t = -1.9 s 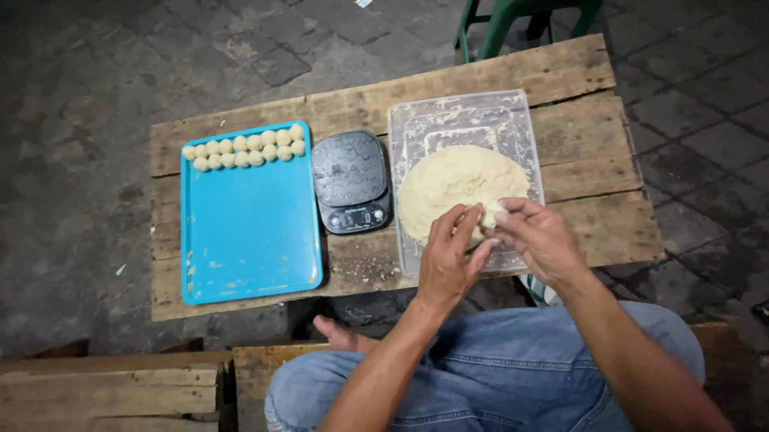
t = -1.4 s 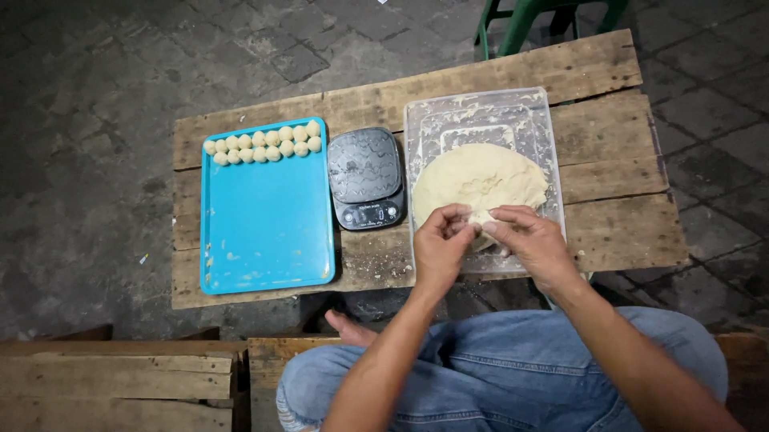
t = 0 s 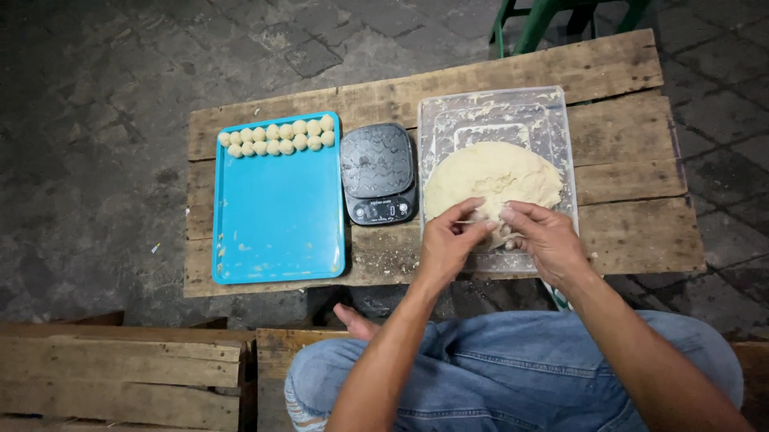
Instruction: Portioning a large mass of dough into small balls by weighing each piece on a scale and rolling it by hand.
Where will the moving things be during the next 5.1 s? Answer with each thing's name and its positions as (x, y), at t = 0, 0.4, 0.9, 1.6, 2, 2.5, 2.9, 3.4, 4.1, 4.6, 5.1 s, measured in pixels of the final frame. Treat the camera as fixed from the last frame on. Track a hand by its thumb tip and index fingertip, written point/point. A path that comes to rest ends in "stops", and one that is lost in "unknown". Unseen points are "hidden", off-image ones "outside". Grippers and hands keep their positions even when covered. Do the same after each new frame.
small dough portion: (489, 214) (468, 209) (375, 156) stops
tiny pinch of dough: hidden hidden hidden hidden hidden hidden (539, 209) (484, 227) (472, 224) (478, 223) (415, 196)
left hand: (496, 227)/(480, 201) (469, 210)/(463, 201) (375, 164)/(371, 155) (463, 244)/(459, 237) (489, 250)/(488, 240) (486, 249)/(485, 243) (489, 246)/(487, 225) (479, 230)/(476, 218) (472, 230)/(469, 218) (472, 224)/(464, 218) (427, 202)/(420, 199)
right hand: (506, 213)/(505, 207) (520, 207)/(517, 188) (513, 202)/(506, 196) (536, 227)/(550, 217) (523, 228)/(540, 217) (529, 221)/(538, 210) (535, 213)/(549, 198) (522, 224)/(497, 220) (513, 229)/(511, 195) (491, 229)/(490, 217) (511, 215)/(505, 195)

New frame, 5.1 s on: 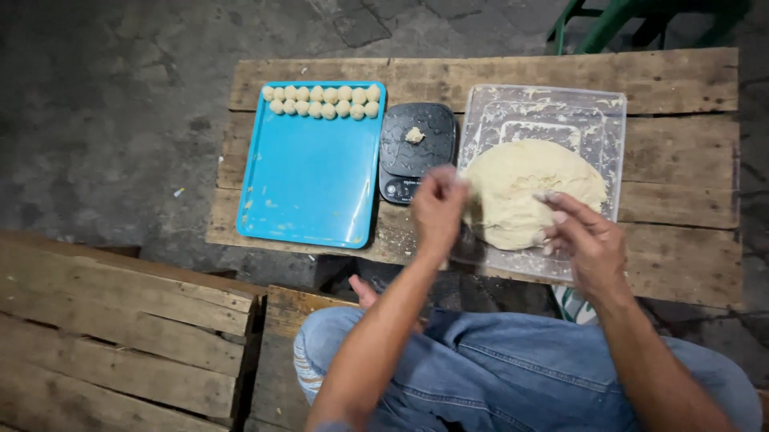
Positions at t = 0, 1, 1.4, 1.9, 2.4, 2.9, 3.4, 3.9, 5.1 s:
tiny pinch of dough: (460, 179) (417, 129) hidden hidden hidden hidden hidden hidden hidden
left hand: (472, 187)/(464, 183) (417, 138)/(413, 112) (487, 205)/(488, 209) (528, 246)/(540, 223) (486, 226)/(492, 222) (491, 223)/(493, 216) (495, 194)/(497, 186) (460, 215)/(454, 175) (484, 207)/(482, 176)
right hand: (556, 214)/(553, 194) (558, 209)/(552, 200) (561, 205)/(562, 196) (554, 211)/(548, 201) (541, 220)/(545, 208) (521, 230)/(527, 214) (514, 219)/(528, 194) (506, 176)/(522, 164) (404, 141)/(410, 135)

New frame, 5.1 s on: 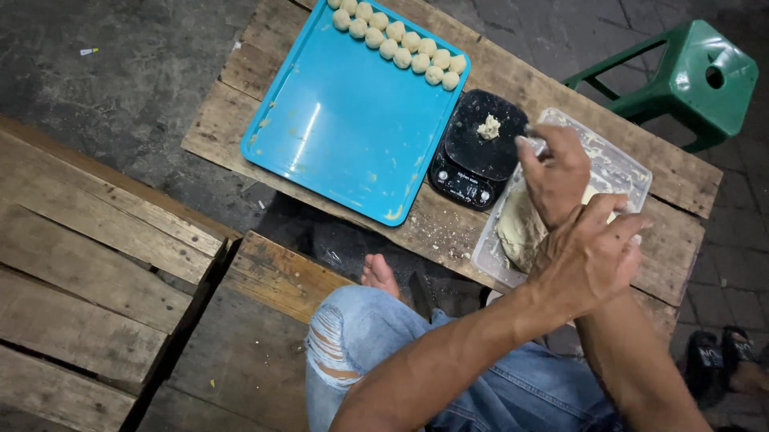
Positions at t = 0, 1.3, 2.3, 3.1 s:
small dough portion: (489, 127) (490, 131) (572, 236) (559, 244)
left hand: (628, 244)/(646, 214) (528, 138)/(513, 123) (606, 234)/(591, 252) (590, 236)/(577, 230)
right hand: (523, 136)/(529, 132) (613, 250)/(615, 248) (591, 248)/(591, 242) (585, 252)/(589, 245)

